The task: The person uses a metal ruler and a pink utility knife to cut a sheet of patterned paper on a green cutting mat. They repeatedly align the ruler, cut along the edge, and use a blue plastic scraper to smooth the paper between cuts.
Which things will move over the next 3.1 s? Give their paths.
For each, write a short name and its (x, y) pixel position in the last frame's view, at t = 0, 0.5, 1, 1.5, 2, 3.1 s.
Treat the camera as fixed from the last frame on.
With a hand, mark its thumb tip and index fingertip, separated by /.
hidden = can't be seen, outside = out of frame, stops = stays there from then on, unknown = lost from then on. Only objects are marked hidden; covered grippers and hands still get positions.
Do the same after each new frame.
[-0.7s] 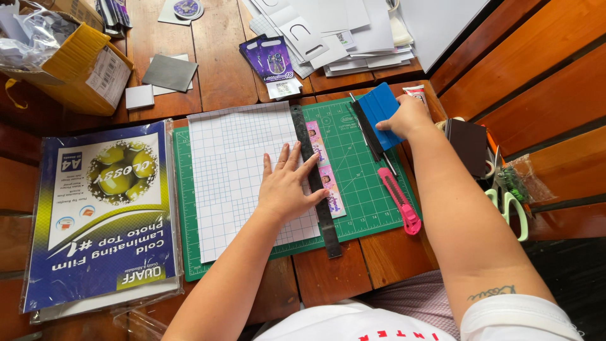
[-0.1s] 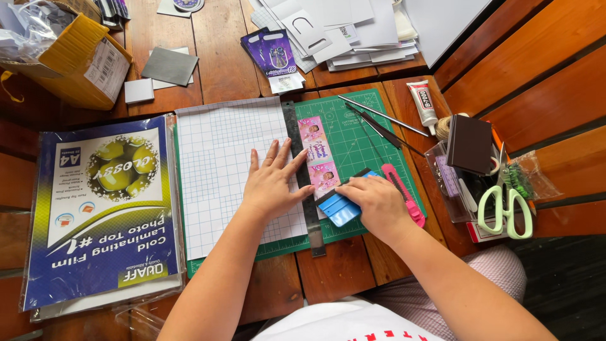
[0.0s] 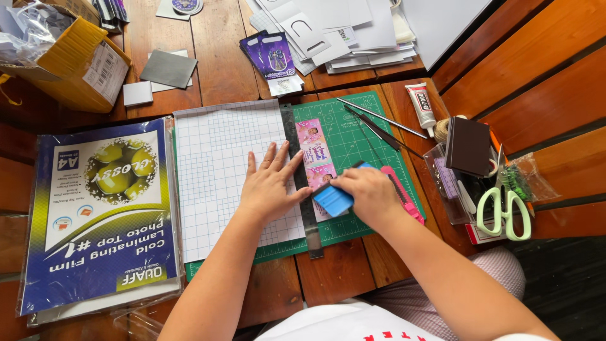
blue plastic scraper: (338, 196) (314, 138) (328, 173) (351, 225) (459, 139) (480, 151)
right hand: (351, 185)/(336, 185) (331, 122)/(313, 130) (344, 161)/(331, 169) (362, 214)/(348, 219) (461, 155)/(485, 115) (325, 184)/(334, 176)

